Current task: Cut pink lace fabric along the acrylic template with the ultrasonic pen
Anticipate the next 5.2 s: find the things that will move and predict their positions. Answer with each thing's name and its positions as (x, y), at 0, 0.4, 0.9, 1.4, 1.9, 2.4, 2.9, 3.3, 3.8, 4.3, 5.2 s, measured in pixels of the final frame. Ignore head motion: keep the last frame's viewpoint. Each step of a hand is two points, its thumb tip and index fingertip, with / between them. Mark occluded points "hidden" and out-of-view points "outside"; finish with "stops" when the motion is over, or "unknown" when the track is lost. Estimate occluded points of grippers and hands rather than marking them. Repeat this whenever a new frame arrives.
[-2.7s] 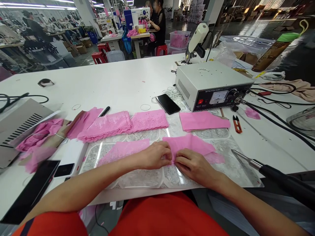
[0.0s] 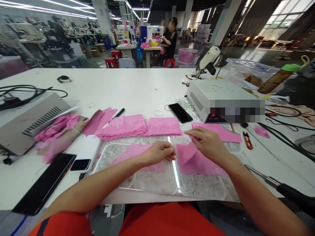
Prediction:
black ultrasonic pen: (291, 195) (291, 195) (291, 195) (291, 195) (291, 195) (291, 195) (291, 195) (291, 195) (291, 195) (291, 195) outside
pink lace fabric piece: (198, 161) (198, 161) (198, 161) (198, 161) (198, 161) (210, 154) (207, 153) (206, 155) (202, 154) (198, 155) (202, 160)
pink lace fabric piece: (135, 153) (141, 158) (151, 154) (144, 158) (144, 157) (145, 149) stops
left hand: (176, 150)/(174, 155) (135, 138)/(139, 151) (140, 155)/(137, 154) (123, 159)/(126, 155) (130, 164)/(134, 153) (185, 170)/(196, 162) (186, 171)/(198, 165) (184, 171)/(197, 164) (184, 170)/(196, 164) (184, 169)/(195, 164) (202, 162)/(217, 161)
right hand: (193, 134)/(184, 133) (138, 152)/(127, 153) (176, 160)/(175, 163) (164, 167)/(164, 171) (179, 164)/(174, 164) (233, 166)/(230, 157) (231, 156)/(226, 153) (235, 154)/(232, 156) (234, 154)/(232, 157) (238, 165)/(236, 166) (305, 192)/outside

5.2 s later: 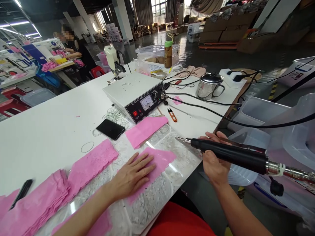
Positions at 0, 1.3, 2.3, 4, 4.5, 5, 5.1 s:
black ultrasonic pen: (230, 153) (233, 155) (182, 187) (219, 172) (185, 184) (143, 232) (141, 232)
right hand: (205, 149)/(217, 133) (212, 152)/(211, 146) (186, 178)/(186, 168) (211, 165)/(208, 154) (194, 180)/(189, 169) (145, 213)/(142, 202) (145, 214)/(141, 202)

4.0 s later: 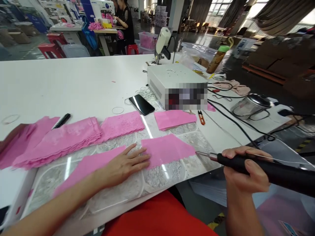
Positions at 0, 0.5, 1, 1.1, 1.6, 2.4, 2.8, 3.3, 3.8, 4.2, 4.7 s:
black ultrasonic pen: (263, 170) (224, 166) (202, 174) (201, 173) (198, 173) (173, 178) (166, 176) (164, 176) (159, 178) (151, 176) (117, 183)
left hand: (137, 166)/(152, 164) (138, 166)/(150, 165) (138, 167)/(150, 166) (139, 167)/(150, 166) (139, 167)/(150, 168) (116, 189)/(127, 177) (118, 192)/(127, 174) (118, 194)/(127, 174) (119, 198)/(127, 174) (81, 191)/(99, 177) (80, 188)/(98, 178)
right hand: (248, 165)/(250, 155) (229, 169)/(228, 159) (184, 171)/(183, 162) (183, 171)/(182, 162) (179, 171)/(178, 164) (161, 179)/(160, 168) (154, 178)/(152, 168) (151, 178)/(150, 169) (146, 179)/(147, 172) (146, 176)/(145, 164) (112, 184)/(110, 170)

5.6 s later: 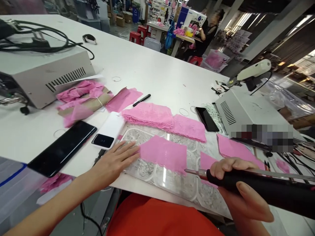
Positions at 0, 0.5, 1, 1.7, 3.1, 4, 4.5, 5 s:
black ultrasonic pen: (261, 188) (244, 183) (215, 170) (172, 151) (205, 132) (199, 133) (193, 134) (188, 136)
left hand: (118, 158)/(141, 155) (120, 159)/(142, 155) (127, 173)/(140, 164) (145, 187)/(146, 169) (134, 170)/(140, 158) (134, 171)/(140, 158) stops

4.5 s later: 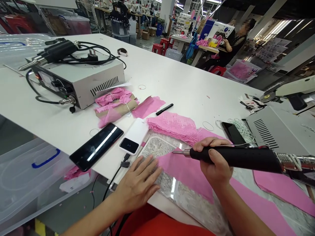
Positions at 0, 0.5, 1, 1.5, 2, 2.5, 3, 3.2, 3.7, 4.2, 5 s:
black ultrasonic pen: (235, 157) (230, 159) (224, 160) (216, 162) (262, 160) (270, 165) (264, 162) (288, 170) (288, 174) outside outside
left hand: (158, 182)/(163, 170) (158, 184)/(163, 170) (157, 184)/(162, 170) (157, 185)/(162, 170) (155, 178)/(164, 169) (162, 175)/(171, 166) (162, 174)/(170, 165) (162, 174)/(170, 165) (164, 175)/(171, 165) (159, 172)/(172, 164) (160, 173)/(174, 164)
right hand: (209, 149)/(213, 147) (204, 151)/(207, 147) (198, 153)/(200, 149) (190, 155)/(194, 151) (227, 150)/(231, 147) (236, 152)/(242, 150) (236, 151)/(240, 150) (251, 156)/(256, 154) (253, 159)/(257, 158) (282, 173)/(289, 172) (297, 186)/(300, 183)

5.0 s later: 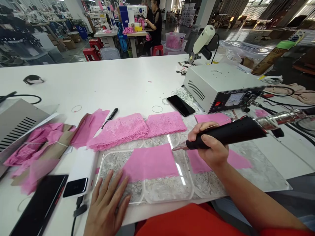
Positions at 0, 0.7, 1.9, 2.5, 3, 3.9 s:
black ultrasonic pen: (225, 134) (223, 136) (254, 139) (258, 128) (251, 127) (248, 127)
left hand: (125, 192)/(130, 176) (124, 192)/(130, 177) (129, 193)/(135, 179) (200, 173)/(201, 159) stops
right hand: (203, 136)/(204, 131) (202, 137)/(203, 134) (226, 141)/(225, 135) (231, 127)/(233, 122) (226, 126)/(227, 122) (222, 127)/(225, 124)

